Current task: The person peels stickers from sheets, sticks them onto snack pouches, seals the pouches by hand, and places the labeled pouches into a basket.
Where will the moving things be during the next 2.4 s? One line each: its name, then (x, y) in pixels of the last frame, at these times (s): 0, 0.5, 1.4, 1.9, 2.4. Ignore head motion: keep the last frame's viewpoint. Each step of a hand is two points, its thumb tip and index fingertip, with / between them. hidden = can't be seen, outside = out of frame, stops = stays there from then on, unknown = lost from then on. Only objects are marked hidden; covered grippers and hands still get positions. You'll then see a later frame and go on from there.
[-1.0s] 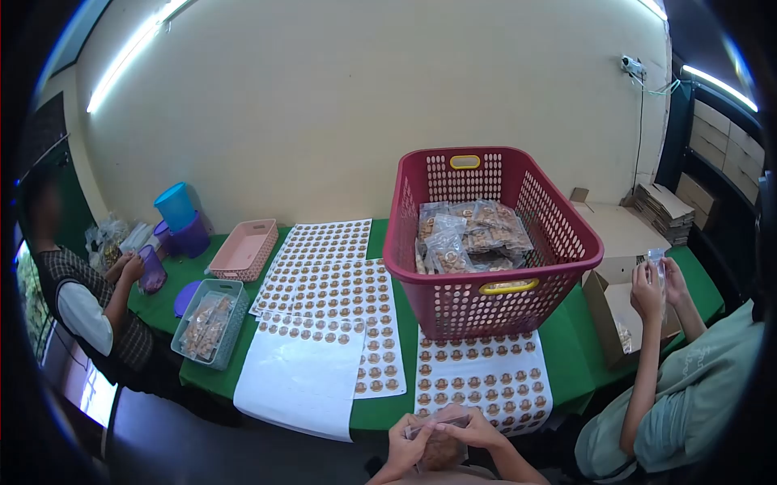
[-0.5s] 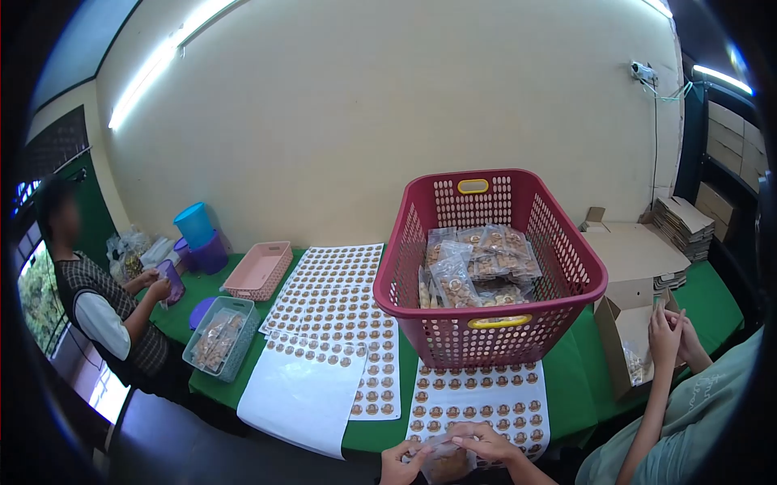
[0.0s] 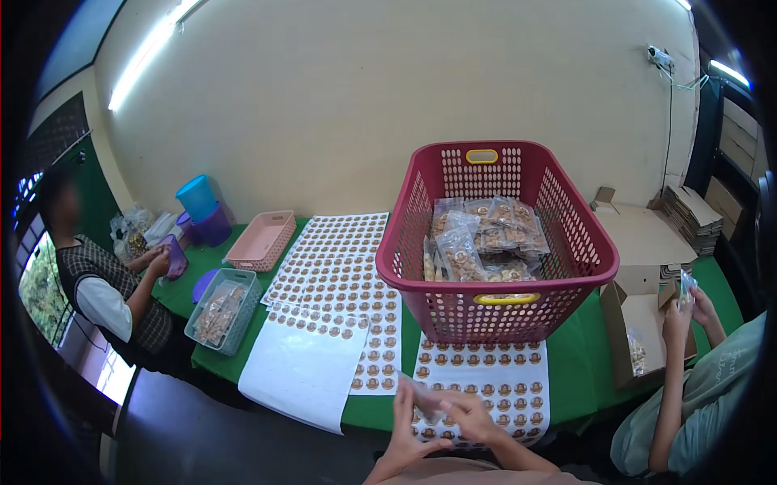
clear pouch of brown snacks: (427, 403) (440, 404) (519, 186) (490, 199) (490, 199)
left hand: (447, 436)/(404, 387) (417, 395)/(435, 385) (473, 274)/(469, 255) (461, 280)/(457, 288) (462, 283)/(459, 282)
right hand: (445, 404)/(430, 396) (459, 418)/(467, 397) (546, 201)/(546, 185) (529, 179)/(534, 191) (551, 152)/(553, 154)

